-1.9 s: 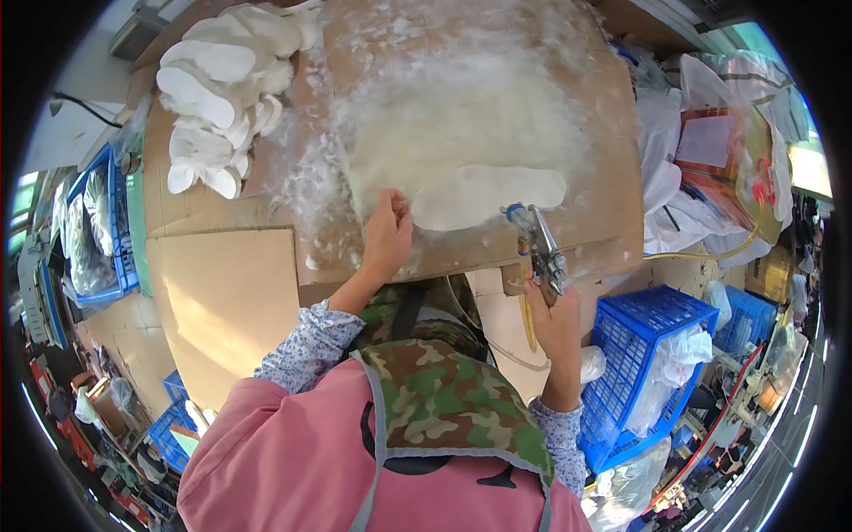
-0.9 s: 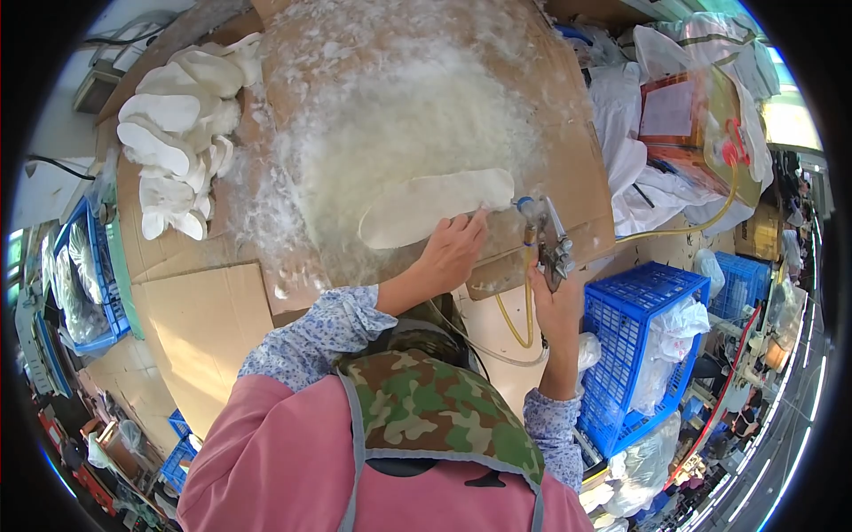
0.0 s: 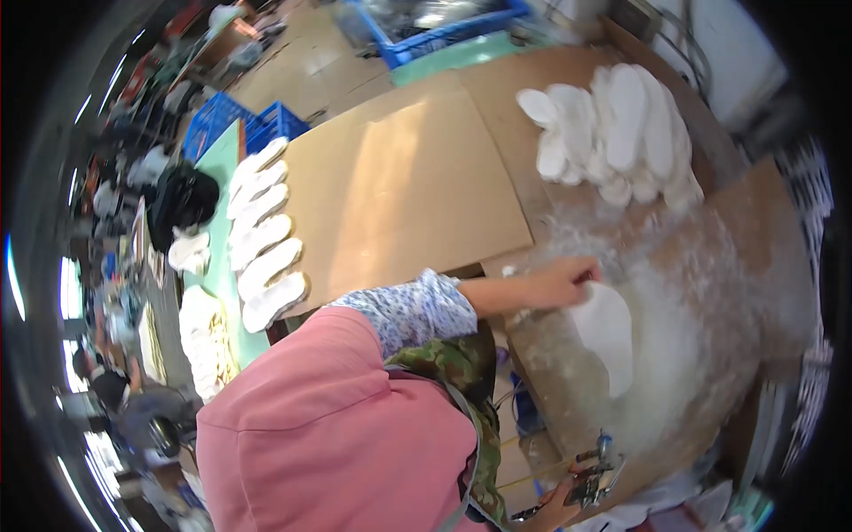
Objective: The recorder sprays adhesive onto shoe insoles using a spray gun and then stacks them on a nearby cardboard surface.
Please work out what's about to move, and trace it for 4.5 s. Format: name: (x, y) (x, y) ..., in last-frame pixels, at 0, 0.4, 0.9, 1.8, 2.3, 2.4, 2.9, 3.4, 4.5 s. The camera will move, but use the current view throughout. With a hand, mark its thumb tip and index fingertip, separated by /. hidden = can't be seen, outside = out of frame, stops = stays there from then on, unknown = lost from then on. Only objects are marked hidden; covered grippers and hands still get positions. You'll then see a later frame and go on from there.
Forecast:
metal spray gun: (595, 476) (598, 400) (569, 342) (556, 418) (547, 461) (545, 464) (555, 489) (561, 429) (584, 429)
white shoe insole: (607, 330) (424, 161) (336, 137) (324, 129) stops
white shoe insole: hidden hidden hidden (565, 98) (625, 84) (627, 108) (623, 380) (601, 376) (601, 377)
left hand: (578, 294)/(589, 281) (370, 160)/(376, 145) (290, 155)/(290, 145) (552, 109)/(565, 101) (618, 102)/(634, 106) (625, 118)/(637, 117) (629, 353)/(632, 338) (557, 343)/(574, 326) (553, 345)/(571, 334)
right hand: (562, 478)/(575, 469) (561, 402)/(572, 390) (539, 344)/(547, 335) (523, 434)/(537, 424) (520, 464)/(527, 464) (517, 471)/(525, 468) (529, 492)/(545, 485) (536, 444)/(556, 433) (563, 442)/(575, 436)

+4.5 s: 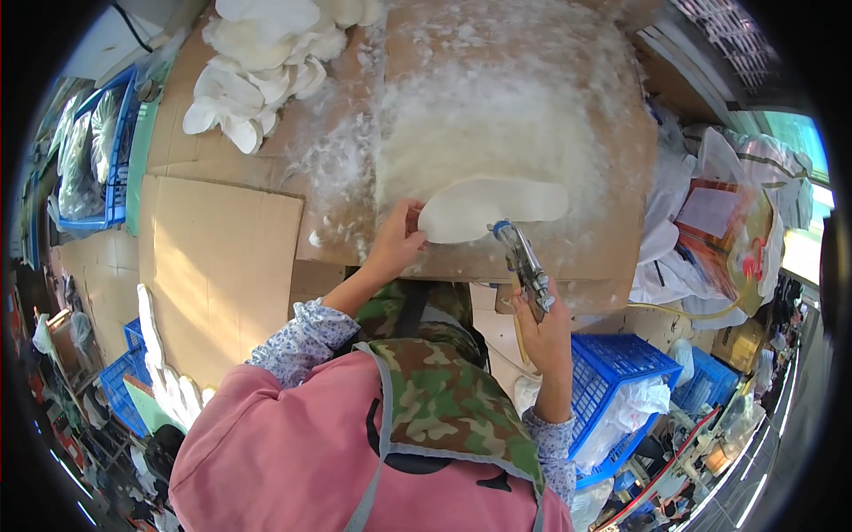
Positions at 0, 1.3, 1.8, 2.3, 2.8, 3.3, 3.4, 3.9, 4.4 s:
metal spray gun: (524, 267) (602, 268) (538, 223) (465, 191) (499, 228) (545, 294) (548, 300) (560, 320) (507, 277)
white shoe insole: (490, 205) (499, 210) (199, 243) (178, 322) (162, 323) stops
white shoe insole: hidden hidden hidden hidden hidden outside outside (513, 154) (485, 184)
left hand: (423, 234)/(424, 209) (425, 231)/(431, 205) (195, 286)/(186, 269) (182, 372)/(173, 370) (179, 177)/(176, 161) outside outside (452, 132)/(444, 119) (412, 195)/(415, 180)
right hand: (519, 299)/(525, 280) (583, 295)/(587, 289) (519, 265)/(520, 242) (461, 242)/(458, 217) (496, 276)/(497, 255) (524, 323)/(531, 306) (527, 328)/(533, 311) (540, 343)/(547, 325) (497, 310)/(504, 283)

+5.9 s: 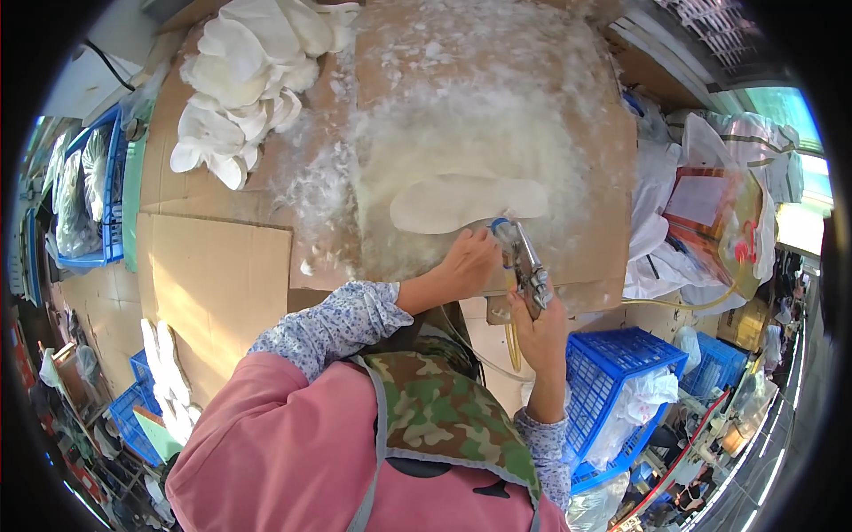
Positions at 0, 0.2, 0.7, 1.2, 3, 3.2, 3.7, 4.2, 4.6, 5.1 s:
metal spray gun: (526, 266) (539, 263) (567, 259) (553, 261) (448, 262) (463, 261) (443, 221) (464, 246) (465, 251) (485, 287)
white shoe insole: (469, 201) (468, 202) (467, 204) (465, 202) (212, 367) (207, 369) (193, 371) stops
left hand: (483, 267)/(489, 257) (486, 265)/(493, 251) (484, 264)/(496, 247) (386, 214)/(382, 188) (210, 416)/(206, 413) (184, 407)/(180, 406) (145, 148)/(140, 142) (138, 140)/(134, 132) (175, 45)/(176, 44) outside
right hand: (515, 295)/(522, 285) (525, 292)/(531, 281) (549, 285)/(557, 277) (536, 287)/(544, 281) (450, 300)/(452, 280) (463, 301)/(467, 275) (440, 255)/(457, 253) (448, 283)/(468, 297) (451, 288)/(471, 281) (466, 322)/(473, 303)

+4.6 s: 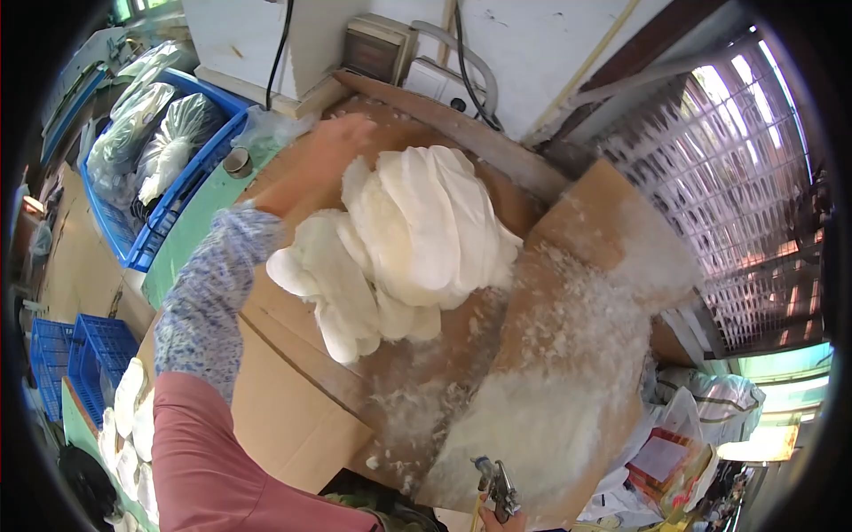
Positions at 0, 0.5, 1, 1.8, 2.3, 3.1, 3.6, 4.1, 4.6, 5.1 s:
metal spray gun: (498, 487) (504, 515) outside (507, 513) (503, 507) (527, 503) (541, 503) (548, 501) (564, 499) (566, 497)
white shoe insole: hidden (448, 193) (629, 442) (511, 448) (515, 449) (512, 451) (514, 457) (502, 449) (502, 450) (515, 448)
left hand: (360, 134)/(360, 130) (472, 160)/(477, 150) (622, 440)/(626, 417) (452, 449)/(453, 440) (458, 449)/(456, 445) (459, 453)/(454, 449) (468, 479)/(485, 465) (507, 490)/(517, 481) (502, 489)/(521, 472) (486, 476)/(505, 463)
right hand: (481, 510)/(492, 506) outside/(492, 522) outside outside/(506, 517) (494, 528)/(501, 514) (515, 524)/(519, 516) (526, 522)/(530, 516) (534, 519)/(538, 513) (548, 514)/(552, 509) (550, 512)/(554, 507)

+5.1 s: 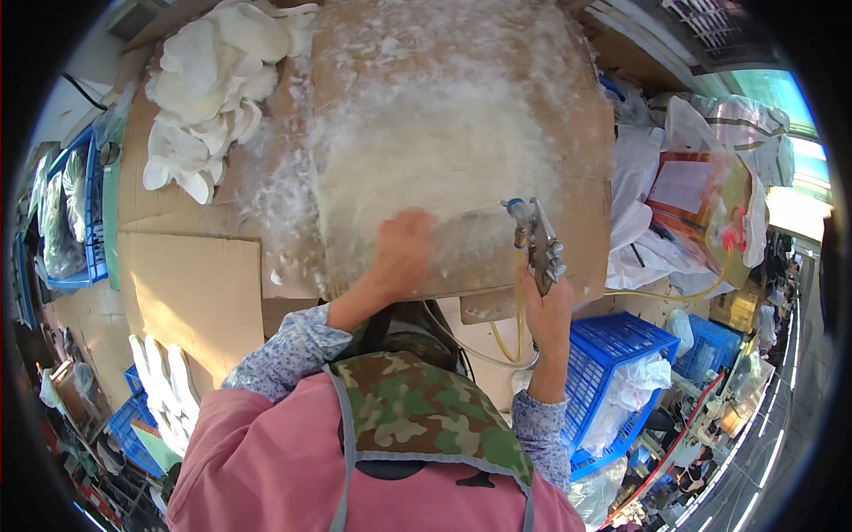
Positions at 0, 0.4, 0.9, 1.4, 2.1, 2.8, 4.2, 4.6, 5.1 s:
metal spray gun: (541, 243) (463, 266) (544, 249) (448, 232) (424, 254) (478, 280) (460, 292) (422, 280) (417, 281)
white shoe insole: (433, 194) (434, 203) (428, 192) (225, 342) (218, 378) (208, 384) stops
white shoe insole: hidden hidden hidden hidden hidden (221, 65) (425, 196) (432, 197) (432, 199)
left hand: (415, 245)/(426, 217) (358, 222)/(355, 200) (350, 216)/(342, 207) (219, 397)/(210, 400) (203, 420)/(195, 423) (193, 30)/(185, 28) (356, 225)/(349, 203) (366, 228)/(357, 202) (369, 232)/(361, 207)
right hand: (524, 271)/(531, 263) (465, 300)/(468, 282) (519, 291)/(516, 278) (448, 274)/(441, 258) (437, 293)/(427, 276) (466, 311)/(483, 293) (456, 327)/(459, 301) (429, 313)/(431, 293) (421, 315)/(425, 292)

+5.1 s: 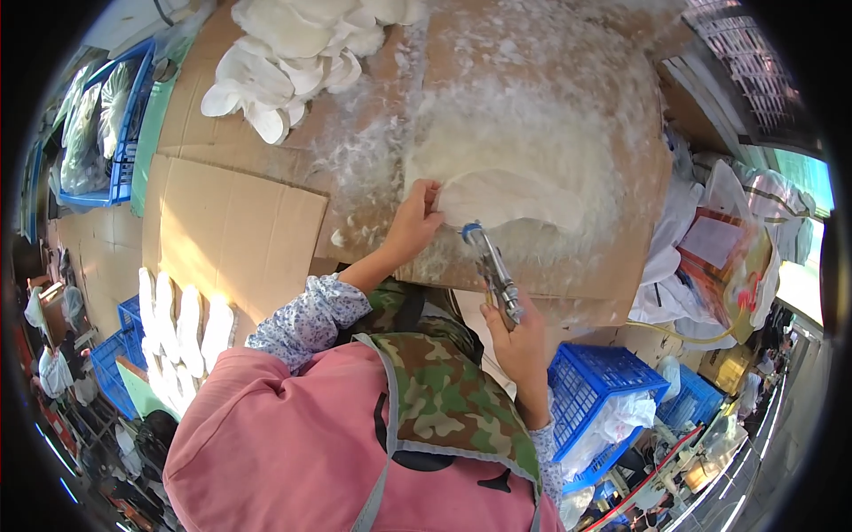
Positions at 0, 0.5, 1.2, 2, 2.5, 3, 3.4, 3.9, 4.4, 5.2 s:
metal spray gun: (493, 273) (511, 266) (564, 265) (597, 274) (593, 260) (486, 208) (481, 216) (498, 219) (508, 235) (546, 273)
white shoe insole: (509, 199) (508, 199) (512, 201) (517, 200) (296, 206) (270, 331) (257, 361) (231, 362) (231, 352) hidden
left hand: (439, 215)/(438, 189) (439, 215)/(437, 189) (431, 214)/(431, 189) (429, 209)/(431, 186) (281, 224)/(269, 206) (272, 372)/(259, 371) (253, 402)/(251, 399) (261, 342)/(253, 327) (280, 275)/(287, 260) (214, 50)/(214, 51)
right hand: (491, 306)/(497, 284) (501, 298)/(508, 282) (545, 291)/(551, 284) (577, 295)/(584, 287) (569, 290)/(574, 268) (492, 252)/(486, 233) (484, 257)/(481, 238) (499, 263)/(496, 240) (506, 276)/(509, 249) (529, 306)/(533, 290)

